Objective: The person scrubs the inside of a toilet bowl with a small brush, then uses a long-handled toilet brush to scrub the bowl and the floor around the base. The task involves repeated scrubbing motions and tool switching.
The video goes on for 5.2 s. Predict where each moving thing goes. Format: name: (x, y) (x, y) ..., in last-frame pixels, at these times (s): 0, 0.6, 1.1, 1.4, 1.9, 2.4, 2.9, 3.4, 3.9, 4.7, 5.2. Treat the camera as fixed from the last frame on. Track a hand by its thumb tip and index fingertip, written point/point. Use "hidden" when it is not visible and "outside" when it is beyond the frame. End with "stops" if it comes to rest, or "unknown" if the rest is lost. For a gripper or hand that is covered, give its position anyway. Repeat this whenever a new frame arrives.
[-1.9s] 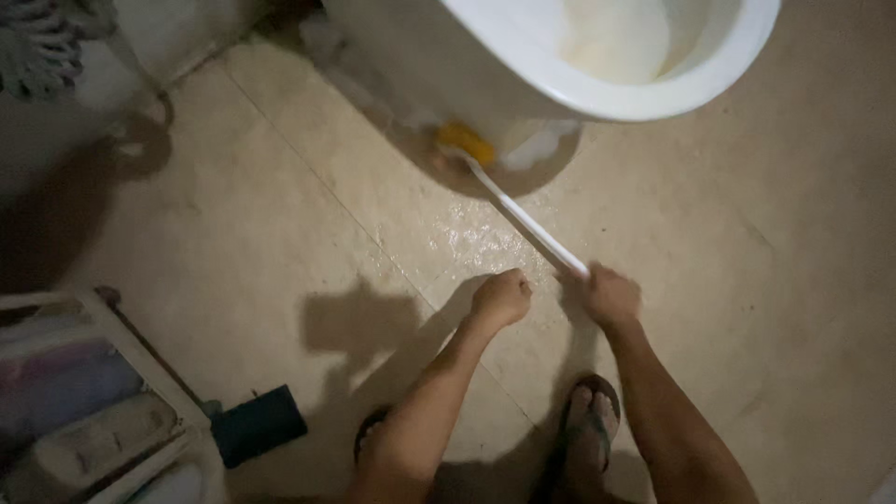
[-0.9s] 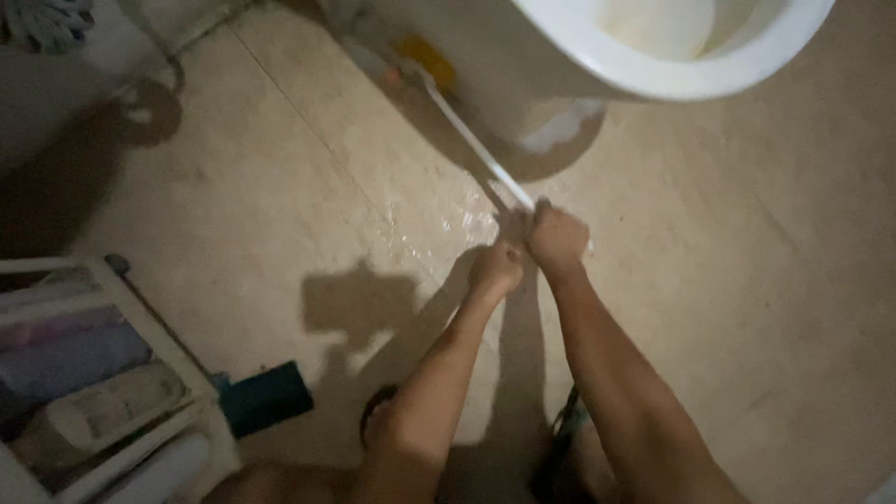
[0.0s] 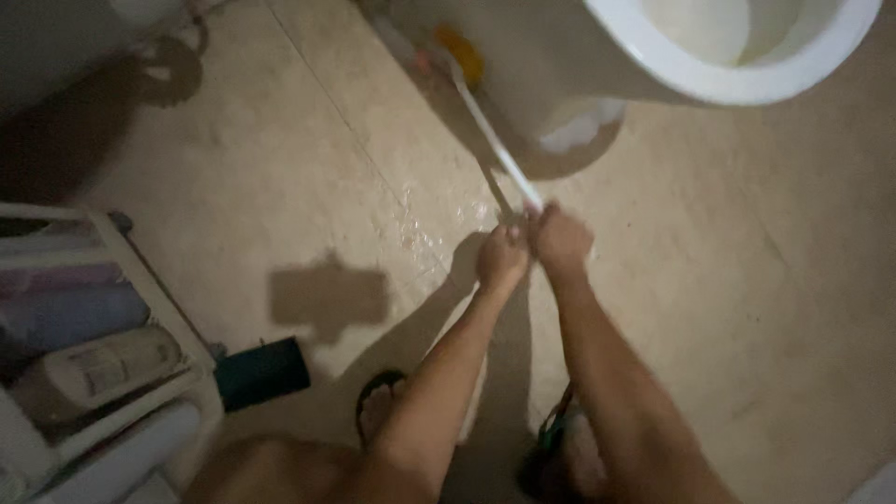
long white-handled scrub brush with yellow head: (497, 146) (509, 151) (540, 184) (572, 145) (585, 187) (583, 207) (559, 154) (525, 66) (489, 81) (443, 41) (436, 59)
left hand: (517, 231)/(514, 240) (566, 217)/(568, 230) (585, 239)/(577, 241) (616, 212)/(613, 211) (618, 244)/(615, 236) (618, 249)/(610, 253) (598, 195)/(584, 202) (573, 140)/(566, 144) (522, 106)/(515, 115) (479, 75)/(487, 89) (466, 74)/(479, 104)
right hand: (525, 212)/(549, 221) (550, 242)/(569, 234) (595, 264)/(590, 264) (627, 271)/(643, 252) (622, 295)/(630, 291) (616, 304)/(622, 293) (606, 255)/(614, 257) (593, 200)/(598, 200) (530, 182)/(544, 185) (475, 136)/(492, 96) (474, 142)/(493, 143)

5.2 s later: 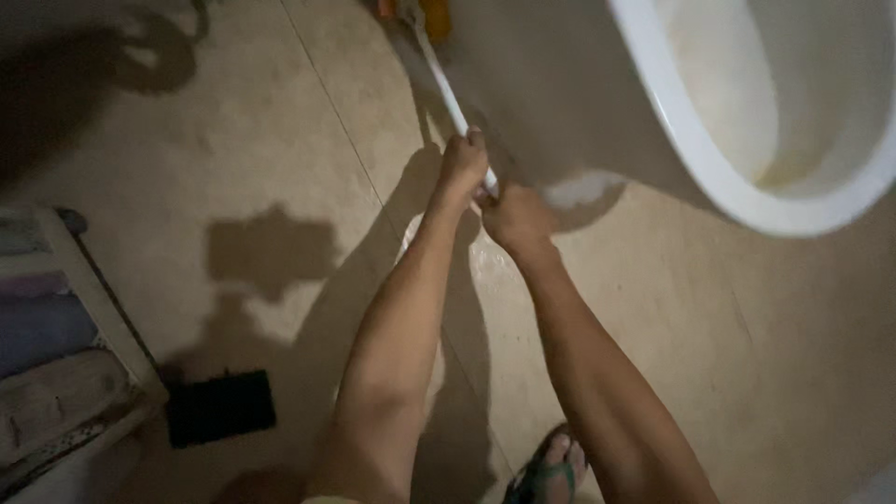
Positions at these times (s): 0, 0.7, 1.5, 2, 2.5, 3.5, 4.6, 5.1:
long white-handled scrub brush with yellow head: (451, 102) (474, 95) (504, 30) (518, 120) (522, 172) (588, 265) (549, 183) (531, 209)
left hand: (478, 123)/(485, 151) (504, 120)/(508, 128) (529, 57)/(523, 79) (546, 177)/(535, 180) (558, 225)/(538, 224) (628, 324)/(610, 322) (595, 249)/(580, 256) (570, 257)/(553, 267)
right hand: (477, 193)/(494, 195) (498, 204)/(518, 196) (534, 172)/(558, 163) (554, 258)/(575, 232) (561, 295)/(578, 289) (632, 388)/(643, 373) (597, 311)/(607, 300) (574, 323)/(581, 312)

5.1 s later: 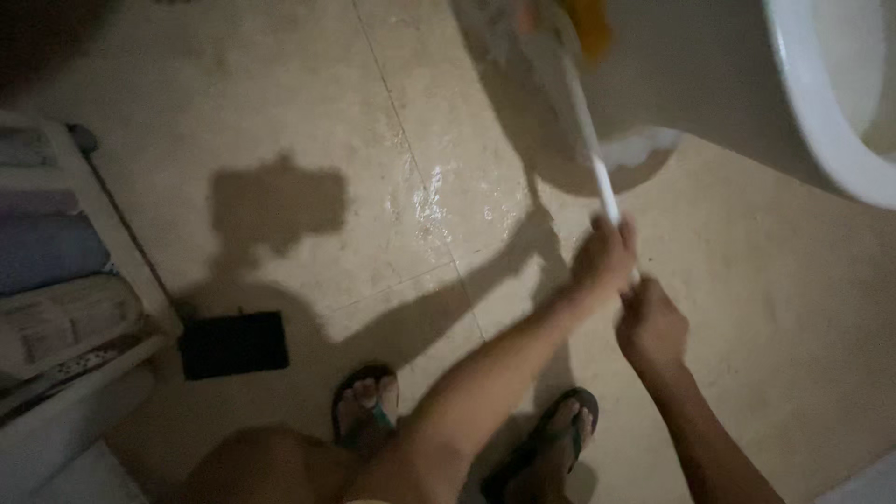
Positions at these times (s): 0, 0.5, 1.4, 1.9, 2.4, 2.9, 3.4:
long white-handled scrub brush with yellow head: (596, 161) (527, 57) (510, 73) (566, 144) (559, 222) (594, 272) (615, 278)
left hand: (631, 219)/(608, 228) (546, 78)/(549, 105) (536, 114)/(534, 133) (596, 199)/(579, 209) (579, 272)/(563, 308) (582, 338)/(551, 336) (552, 347)/(551, 319)
right hand: (625, 289)/(635, 279) (554, 157)/(561, 160) (542, 167)/(549, 172) (587, 261)/(594, 263) (575, 343)/(589, 321) (530, 357)/(543, 347) (554, 303)/(557, 289)

